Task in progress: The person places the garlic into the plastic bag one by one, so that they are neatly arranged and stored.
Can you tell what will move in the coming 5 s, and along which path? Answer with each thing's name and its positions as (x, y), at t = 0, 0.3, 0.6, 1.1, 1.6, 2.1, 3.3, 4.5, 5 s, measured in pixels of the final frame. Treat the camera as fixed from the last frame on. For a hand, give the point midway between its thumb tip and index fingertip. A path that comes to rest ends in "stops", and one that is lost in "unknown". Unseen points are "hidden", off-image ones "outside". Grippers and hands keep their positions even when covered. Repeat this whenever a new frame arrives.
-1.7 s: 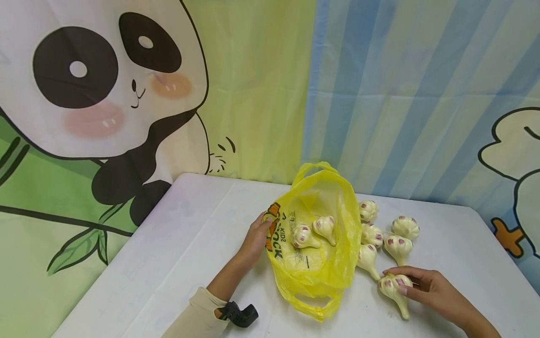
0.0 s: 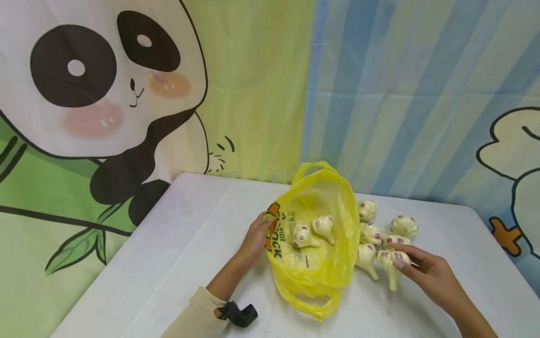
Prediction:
white garlic bulb with purple marks: (391, 264) (385, 260) (377, 256) (371, 247) (365, 236) (364, 225) (328, 201) (314, 212) (301, 219)
right hand: (391, 253) (383, 249) (377, 247) (371, 237) (367, 227) (362, 216) (325, 195) (306, 204) (308, 209)

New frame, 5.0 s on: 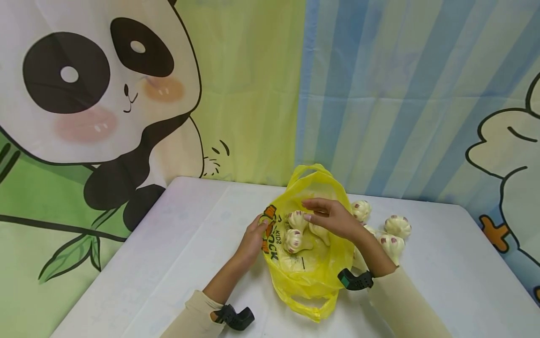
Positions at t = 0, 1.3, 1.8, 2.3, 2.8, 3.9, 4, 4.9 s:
white garlic bulb with purple marks: (359, 259) (359, 259) (359, 259) (359, 259) (359, 259) (362, 255) (362, 256) (369, 248)
right hand: (303, 210) (327, 218) (341, 227) (364, 232) (367, 235) (352, 253) (353, 253) (364, 242)

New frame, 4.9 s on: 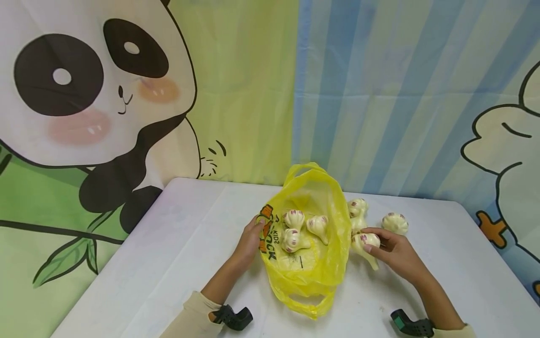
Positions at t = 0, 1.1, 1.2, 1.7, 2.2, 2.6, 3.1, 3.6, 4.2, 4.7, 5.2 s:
white garlic bulb with purple marks: (365, 246) (362, 219) (361, 216) (347, 208) (332, 203) (322, 200) (313, 200) (306, 206) (309, 251) stops
right hand: (361, 240) (359, 214) (358, 211) (345, 203) (329, 201) (318, 198) (307, 197) (301, 202) (303, 204) (307, 202) (321, 194)

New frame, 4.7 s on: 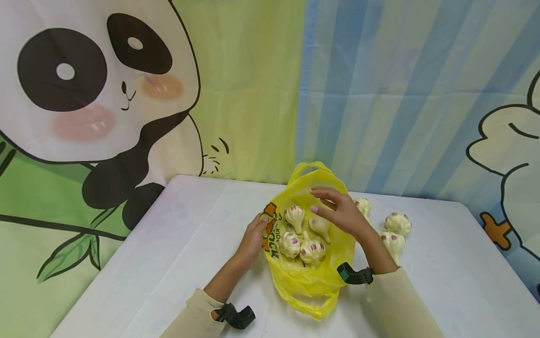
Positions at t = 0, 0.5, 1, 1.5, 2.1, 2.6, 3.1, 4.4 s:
right hand: (311, 201) (325, 194) (353, 188) (365, 195) (361, 204) (359, 215) (356, 223) (360, 214)

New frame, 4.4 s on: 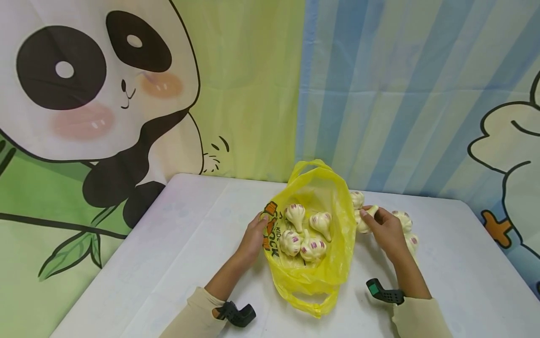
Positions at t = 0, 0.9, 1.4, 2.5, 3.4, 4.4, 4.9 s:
white garlic bulb with purple marks: (364, 220) (368, 209) (374, 199) (349, 191) (322, 196) (312, 205) (312, 209)
right hand: (361, 212) (366, 202) (373, 190) (349, 182) (318, 189) (306, 200) (306, 198)

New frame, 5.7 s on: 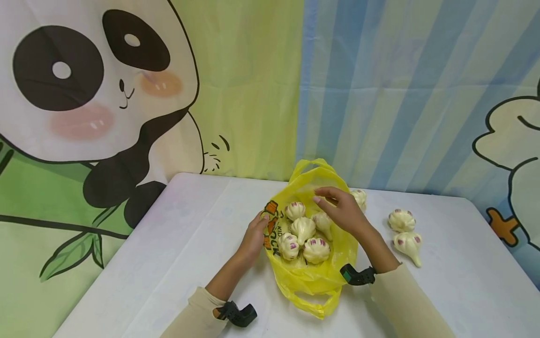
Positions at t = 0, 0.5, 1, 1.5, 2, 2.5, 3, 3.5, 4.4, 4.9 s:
right hand: (314, 196) (322, 199) (333, 206) (352, 212) (376, 222) (403, 227) (416, 230) (411, 235) (405, 238) (405, 238)

